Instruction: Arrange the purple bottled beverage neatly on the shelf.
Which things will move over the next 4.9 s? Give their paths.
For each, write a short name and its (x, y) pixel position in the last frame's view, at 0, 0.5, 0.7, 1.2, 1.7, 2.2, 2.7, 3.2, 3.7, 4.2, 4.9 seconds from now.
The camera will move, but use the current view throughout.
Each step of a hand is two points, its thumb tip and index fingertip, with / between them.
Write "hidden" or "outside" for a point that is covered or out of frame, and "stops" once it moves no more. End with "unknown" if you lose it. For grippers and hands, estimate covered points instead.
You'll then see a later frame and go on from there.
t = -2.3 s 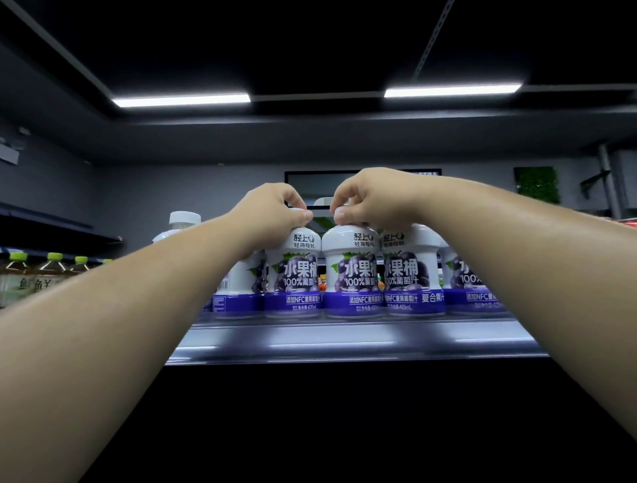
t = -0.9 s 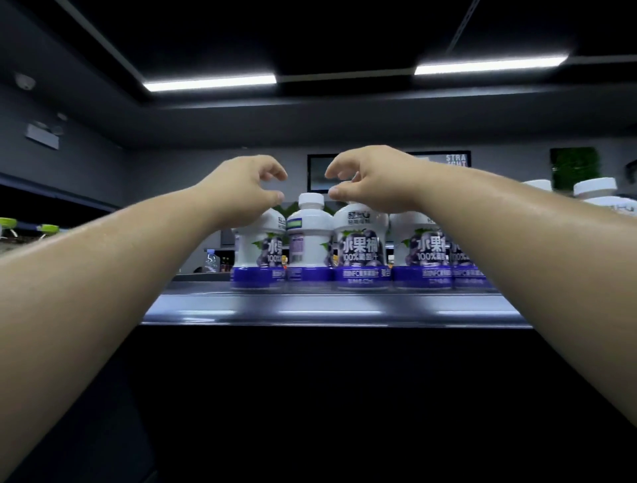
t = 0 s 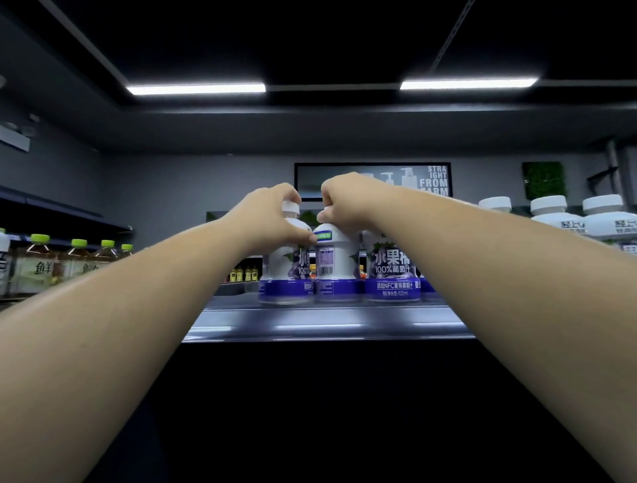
purple and white juice bottle: (287, 255) (271, 255) (270, 255) (271, 257) (269, 252) (258, 253) (254, 253) (255, 252) (255, 252) (260, 250) (254, 250)
purple and white juice bottle: (336, 253) (323, 254) (324, 253) (325, 254) (329, 251) (312, 250) (306, 250) (306, 251) (311, 250) stops
purple and white juice bottle: (391, 254) (391, 254) (391, 254) (391, 254) (391, 254) (391, 254) (391, 254) (391, 254) (391, 254) (391, 254) (365, 250)
left hand: (318, 237)/(300, 203) (291, 236)/(284, 201) (297, 234)/(281, 205) (295, 232)/(279, 204) (297, 273)/(251, 220) (286, 270)/(240, 224) (274, 277)/(231, 238) (268, 275)/(232, 236) (275, 274)/(231, 235) (285, 279)/(236, 216) (334, 278)/(300, 221)
right hand: (321, 218)/(333, 211) (309, 206)/(310, 206) (297, 209)/(311, 208) (301, 211)/(315, 204) (302, 241)/(319, 203) (277, 274)/(338, 207) (285, 280)/(339, 213) (294, 283)/(338, 206) (290, 277)/(341, 205) (330, 273)/(361, 217) (352, 275)/(403, 196)

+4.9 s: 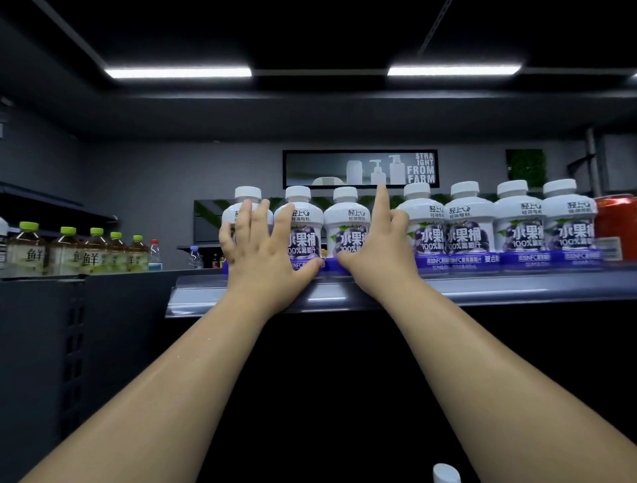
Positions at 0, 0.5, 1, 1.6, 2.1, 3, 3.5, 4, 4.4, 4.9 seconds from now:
purple and white juice bottle: (422, 228) (422, 228) (422, 228) (421, 228) (413, 227) (401, 229) stops
purple and white juice bottle: (470, 227) (470, 227) (470, 227) (470, 227) (463, 226) (447, 228) stops
purple and white juice bottle: (520, 225) (520, 225) (520, 225) (520, 225) (520, 225) (520, 225) (520, 225) (519, 225) (505, 226) (504, 226)
purple and white juice bottle: (569, 224) (569, 224) (569, 224) (569, 224) (569, 224) (569, 224) (569, 224) (560, 224) (538, 226) (538, 226)
left hand: (318, 257)/(287, 205) (313, 254)/(285, 204) (328, 266)/(310, 217) (449, 248)/(405, 204) (438, 247)/(400, 192) (420, 254)/(399, 207) (511, 257)/(501, 216) (544, 247)/(516, 196) (536, 247)/(507, 199) (532, 247)/(512, 200)
right hand: (335, 254)/(381, 181) (330, 255)/(385, 197) (359, 266)/(382, 208) (472, 257)/(500, 207) (455, 253)/(484, 197) (442, 254)/(481, 186) (539, 240)/(558, 199) (560, 254)/(578, 202) (535, 247)/(566, 195) (535, 248)/(572, 192)

